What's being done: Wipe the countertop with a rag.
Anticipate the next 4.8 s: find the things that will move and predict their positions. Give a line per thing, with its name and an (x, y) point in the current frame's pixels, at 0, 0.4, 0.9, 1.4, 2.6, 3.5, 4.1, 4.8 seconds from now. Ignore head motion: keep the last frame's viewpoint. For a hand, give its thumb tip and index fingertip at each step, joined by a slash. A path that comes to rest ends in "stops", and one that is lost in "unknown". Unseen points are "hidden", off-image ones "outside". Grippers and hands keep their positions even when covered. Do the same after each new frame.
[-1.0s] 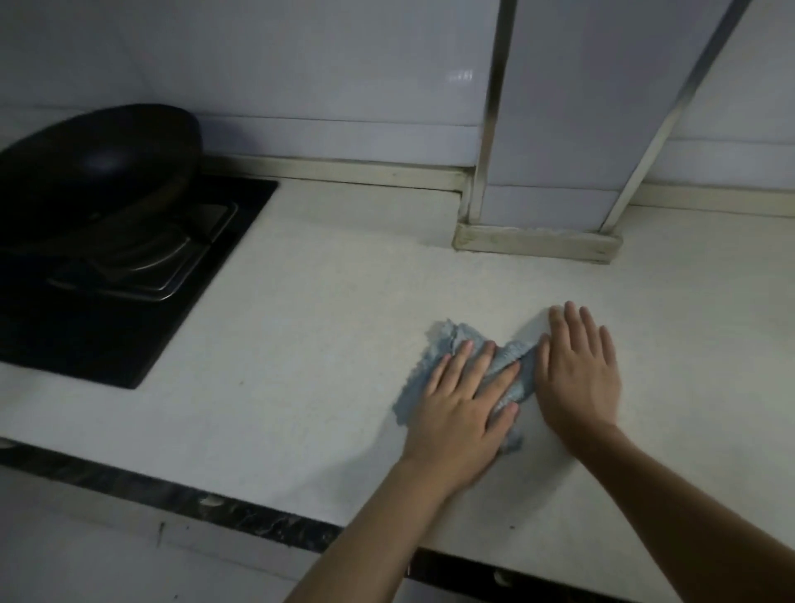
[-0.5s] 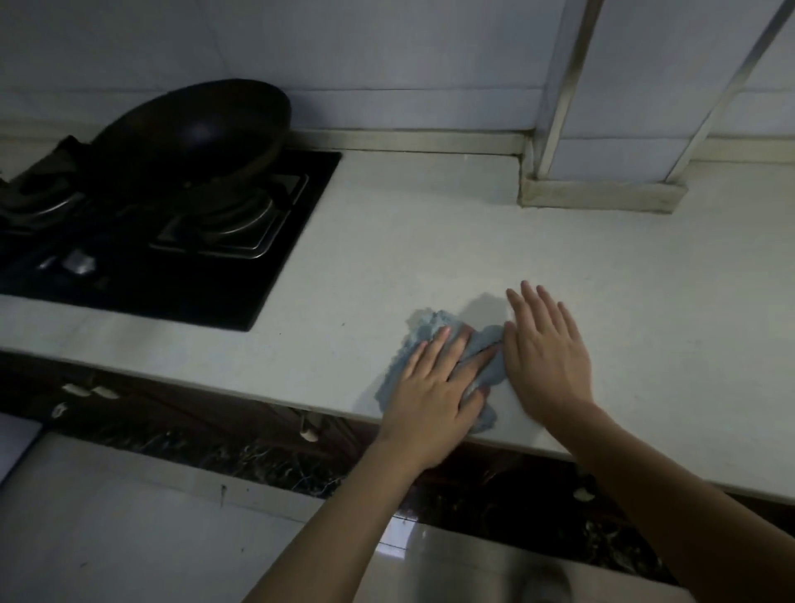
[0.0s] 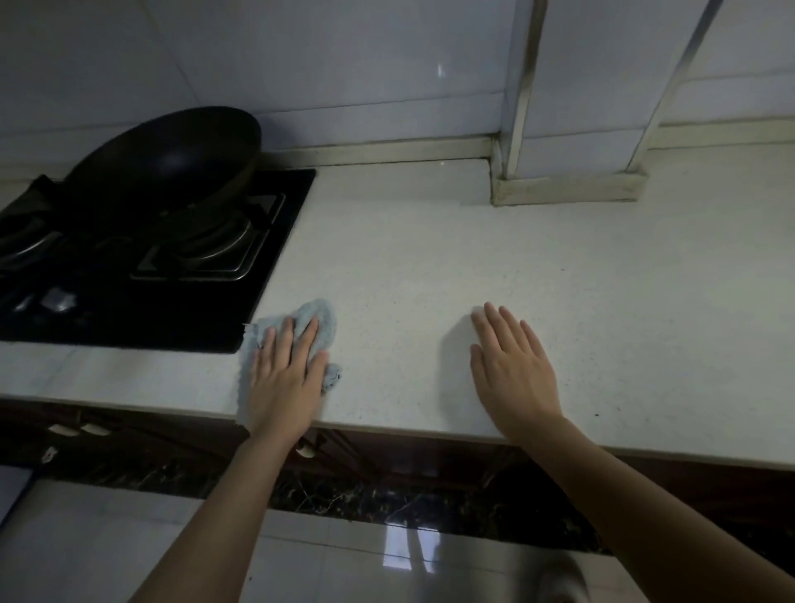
light blue rag: (291, 353) (471, 341) (593, 355) (633, 287) (587, 254) (712, 228) (714, 178) (740, 189)
left hand: (323, 352)/(317, 323) (513, 345)/(505, 304) (628, 378)/(641, 337) (685, 295)/(658, 261) (610, 266)/(607, 234) (755, 236)/(740, 212) (761, 186)/(725, 168) (762, 209)/(763, 187)
right hand: (477, 345)/(483, 308) (570, 346)/(573, 311) (709, 339)/(702, 310) (715, 296)/(706, 273) (711, 272)/(701, 240) outside outside outside

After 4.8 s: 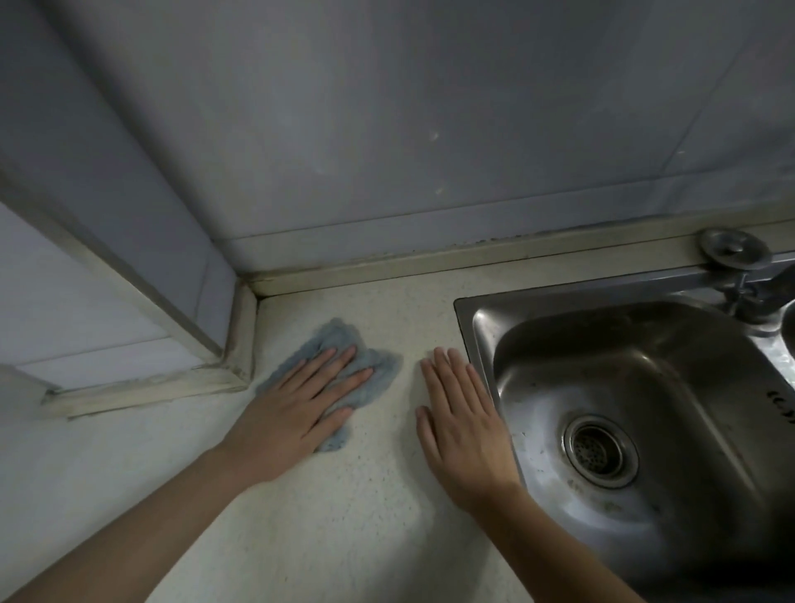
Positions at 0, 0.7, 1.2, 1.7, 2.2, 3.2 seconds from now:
light blue rag: (327, 380) (349, 372) (268, 563) outside outside (41, 581)
left hand: (347, 408)/(363, 365) (385, 382)/(391, 337) (305, 588)/(324, 519) outside/(343, 523) outside (82, 592)/(95, 526)
right hand: (423, 406)/(433, 357) (426, 395)/(436, 350) (426, 477)/(431, 420) (437, 592)/(444, 513) outside/(374, 583) (72, 595)/(125, 521)

